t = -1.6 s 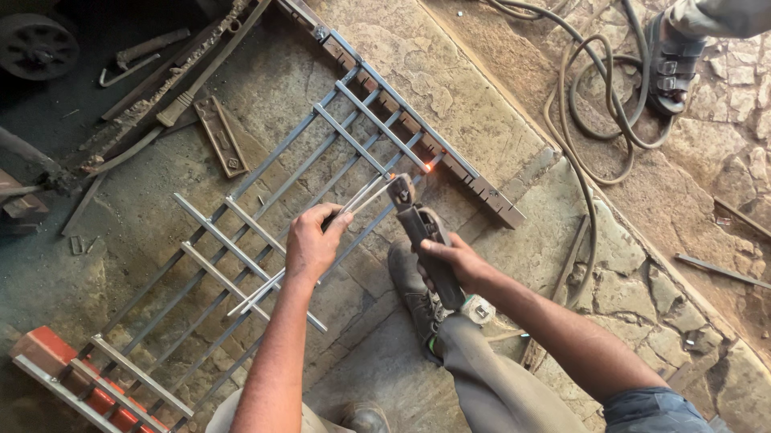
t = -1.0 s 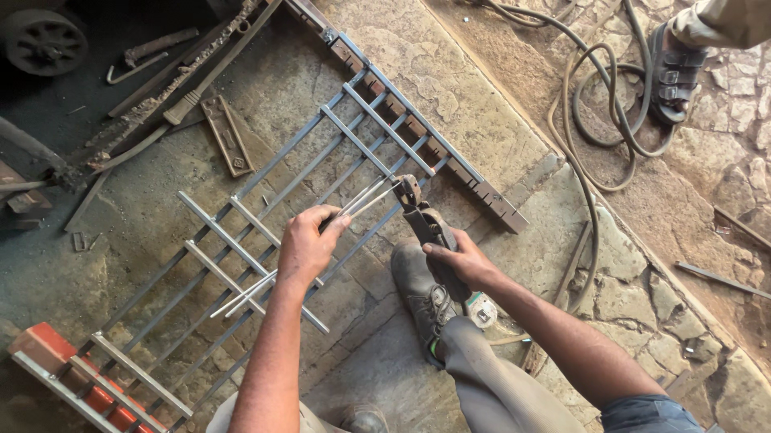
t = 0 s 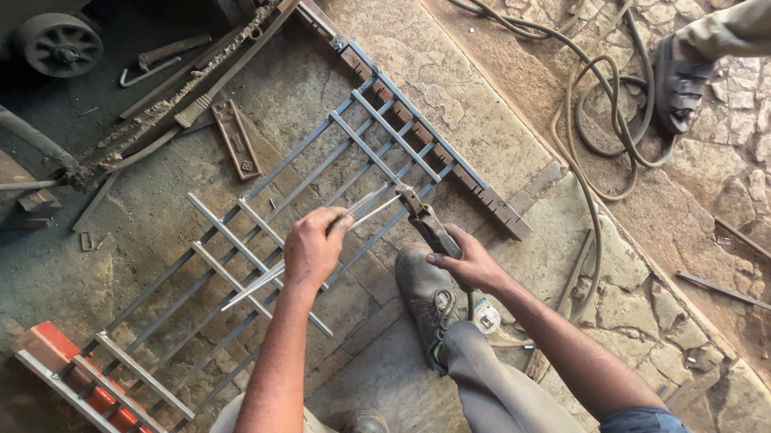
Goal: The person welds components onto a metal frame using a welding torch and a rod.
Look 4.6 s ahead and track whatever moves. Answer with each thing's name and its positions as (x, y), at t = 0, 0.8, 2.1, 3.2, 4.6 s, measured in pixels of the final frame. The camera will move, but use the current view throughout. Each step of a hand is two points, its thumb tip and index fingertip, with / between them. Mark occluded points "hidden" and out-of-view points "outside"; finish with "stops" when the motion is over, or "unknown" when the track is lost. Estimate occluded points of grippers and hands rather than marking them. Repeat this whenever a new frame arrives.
black electrode holder: (434, 233) (520, 195) (560, 94) (533, 127) (515, 159)
bunch of welding rods: (308, 245) (241, 202) (347, 208) (341, 102) (260, 169)
single welding electrode: (316, 249) (431, 80) hidden (488, 2) (436, 90)
welding cable: (471, 308) (492, 281) (421, 148) (461, 235) (475, 269)
left hand: (347, 218)/(344, 218) (254, 157)/(252, 147) (377, 210)/(359, 185) (406, 47)/(411, 19) (309, 121)/(322, 96)
right hand: (428, 258)/(432, 231) (517, 189)/(515, 172) (640, 71)/(604, 61) (533, 100)/(539, 91) (500, 140)/(510, 131)

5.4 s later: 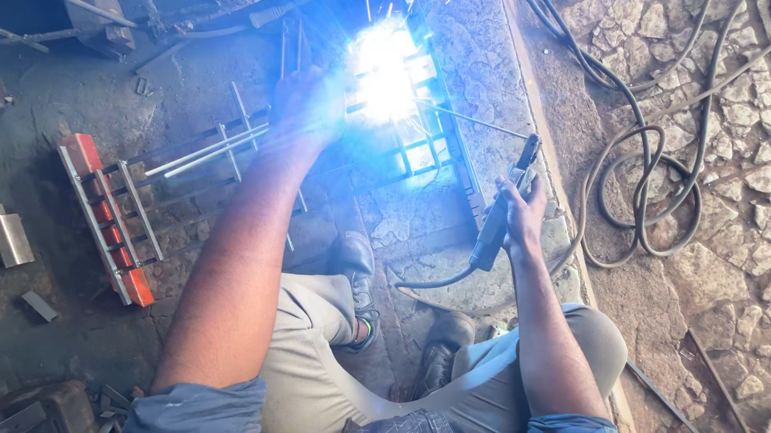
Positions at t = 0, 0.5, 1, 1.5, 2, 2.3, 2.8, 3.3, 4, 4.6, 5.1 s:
black electrode holder: (505, 204) (503, 202) (500, 204) (455, 192) (493, 203) (493, 205) (495, 204) (483, 196) (478, 187) (505, 200) (495, 198)
single welding electrode: (464, 117) (455, 114) (458, 117) (399, 132) (454, 113) (452, 118) (452, 117) (424, 115) (422, 118) (467, 107) (452, 111)
welding cable: (431, 284) (430, 284) (429, 281) (420, 263) (421, 281) (423, 282) (424, 283) (425, 278) (424, 270) (429, 276) (425, 277)
left hand: (332, 93)/(355, 81) (334, 102)/(358, 86) (332, 106)/(351, 88) (339, 106)/(359, 89) (337, 107)/(355, 91) (338, 106)/(352, 98) (340, 103)/(355, 90) (338, 106)/(357, 91) (338, 107)/(358, 92) (339, 102)/(365, 93) (339, 104)/(358, 88)
right hand: (500, 178)/(517, 172) (491, 182)/(523, 167) (497, 176)/(509, 173) (438, 212)/(463, 179) (484, 185)/(520, 171) (484, 183)/(510, 170) (484, 186)/(516, 170) (458, 197)/(489, 172) (449, 205)/(491, 162) (493, 183)/(517, 173) (481, 183)/(530, 166)

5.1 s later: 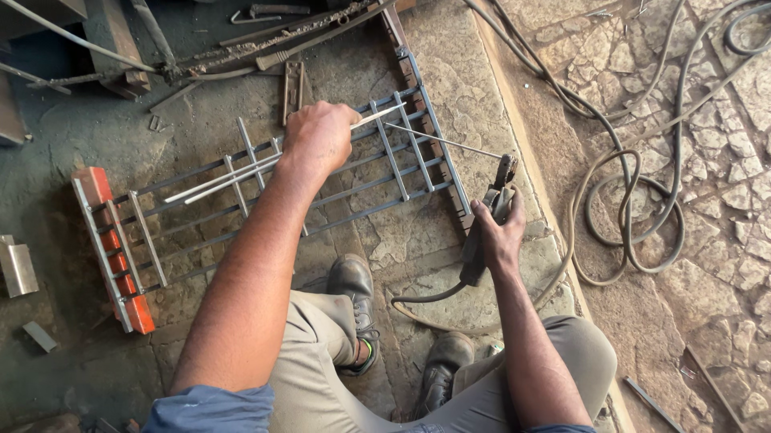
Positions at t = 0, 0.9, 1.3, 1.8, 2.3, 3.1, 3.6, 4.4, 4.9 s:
black electrode holder: (489, 220) (489, 221) (489, 220) (490, 221) (489, 219) (490, 218) (489, 218) (490, 217) (514, 217)
single welding electrode: (443, 141) (443, 139) (442, 140) (445, 142) (445, 142) (445, 141) (445, 140) (446, 141) (480, 131)
right hand: (474, 206)/(520, 189) (475, 207)/(519, 190) (473, 206)/(517, 186) (477, 206)/(509, 183) (480, 205)/(503, 179) (480, 203)/(500, 181) (478, 204)/(514, 178) (473, 203)/(511, 180) (506, 200)/(531, 188)

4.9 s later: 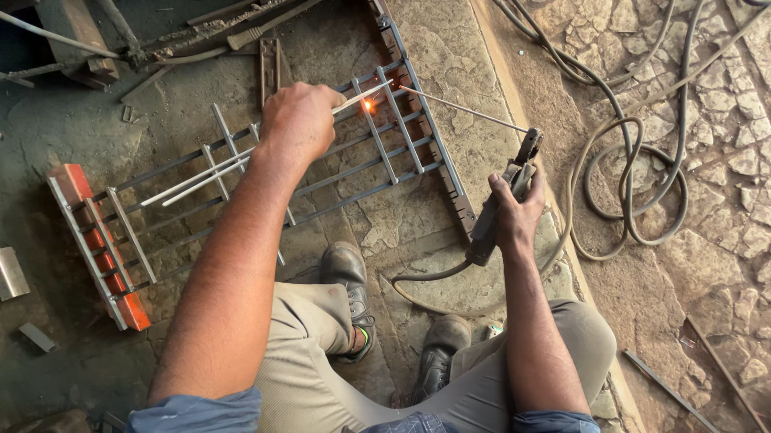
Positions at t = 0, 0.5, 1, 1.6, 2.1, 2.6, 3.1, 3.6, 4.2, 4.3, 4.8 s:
black electrode holder: (504, 197) (499, 198) (496, 195) (495, 194) (496, 194) (496, 193) (494, 192) (530, 199) (502, 251) (500, 249) (498, 246)
bunch of welding rods: (267, 143) (269, 144) (268, 148) (266, 148) (267, 149) (266, 148) (265, 150) (253, 162) (287, 147) (283, 146) (279, 151)
single welding electrode: (464, 109) (458, 113) (456, 113) (456, 112) (456, 113) (456, 114) (454, 113) (491, 100) (453, 167) stops
welding cable: (428, 277) (427, 278) (426, 278) (425, 277) (426, 278) (426, 278) (428, 277) (444, 279) (430, 332) stops
left hand: (322, 125)/(338, 102) (323, 123)/(339, 107) (323, 126)/(334, 109) (321, 122)/(340, 104) (321, 120)/(341, 104) (321, 122)/(340, 106) (318, 122)/(340, 107) (308, 132)/(329, 118) (343, 129)/(358, 110) (337, 127)/(355, 109) (328, 113)/(353, 99)
right hand: (494, 180)/(520, 165) (486, 179)/(507, 167) (484, 177)/(507, 160) (482, 176)/(502, 164) (483, 176)/(510, 160) (482, 175)/(505, 162) (479, 179)/(513, 159) (525, 178)/(559, 163) (490, 232)/(521, 213) (489, 231)/(521, 212) (488, 228)/(517, 208)

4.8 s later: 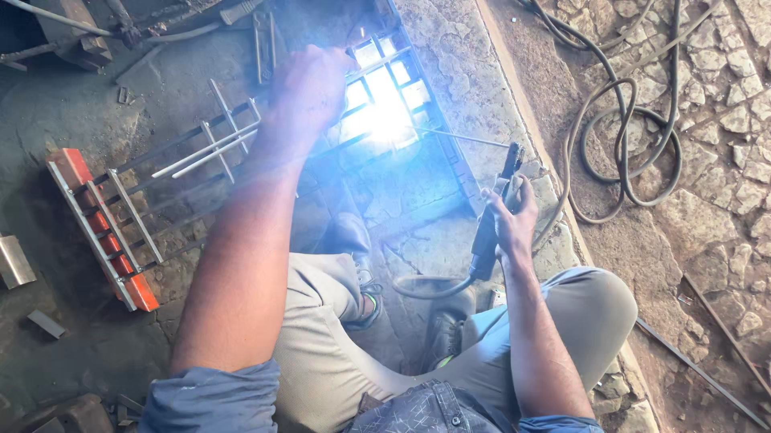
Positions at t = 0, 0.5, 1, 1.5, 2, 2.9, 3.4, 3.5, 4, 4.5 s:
black electrode holder: (496, 212) (496, 210) (497, 209) (498, 207) (500, 205) (512, 207) stops
single welding electrode: (451, 135) (449, 135) (450, 134) (449, 132) (449, 132) (478, 130) stops
left hand: (329, 74)/(353, 60) (326, 83)/(353, 68) (332, 82)/(355, 68) (333, 87)/(354, 73) (332, 88)/(356, 73) (326, 87)/(352, 72) (331, 87)/(347, 77) (334, 87)/(347, 79) (335, 86)/(354, 72) (341, 88)/(358, 75)
right hand: (487, 193)/(514, 175) (487, 191)/(519, 172) (486, 190)/(514, 172) (483, 192)/(521, 169) (484, 189)/(523, 164) (506, 182)/(519, 176) (506, 185)/(539, 174) (505, 185)/(542, 178) (505, 184)/(531, 173) (504, 185)/(538, 172)

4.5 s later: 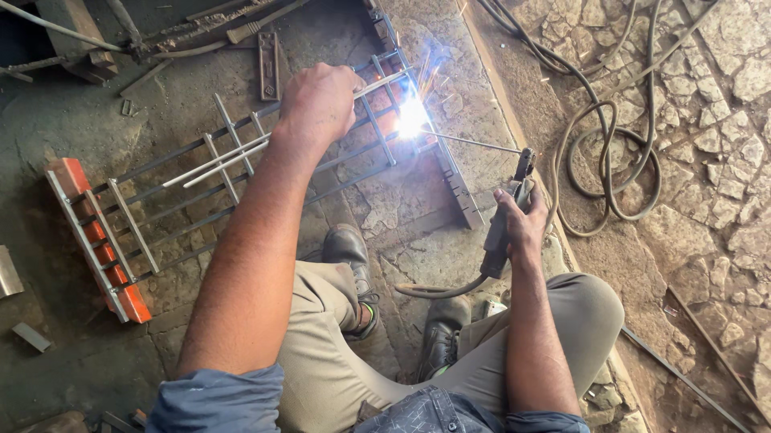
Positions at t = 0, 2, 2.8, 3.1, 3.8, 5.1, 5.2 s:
black electrode holder: (507, 214) hidden (343, 313) (345, 306) (345, 292) (338, 291) (337, 291)
bunch of welding rods: (286, 129) (175, 338) (122, 374) (115, 336) stops
single welding electrode: (470, 142) hidden (269, 246) (281, 242) (283, 241) (276, 244) (275, 243)
welding cable: (440, 295) (512, 227) (360, 378) (395, 287) (391, 284) (384, 287) (384, 287)
left hand: (343, 102)/(359, 90) (222, 312)/(229, 280) (152, 326)/(155, 300) (140, 305)/(136, 281) (144, 305)/(145, 280) (142, 300)/(140, 274) (141, 301)/(140, 273)
right hand: (499, 195)/(531, 182) outside (324, 291)/(342, 278) (325, 294)/(349, 265) (323, 278)/(342, 257) (315, 286)/(332, 255) (314, 285)/(329, 257)

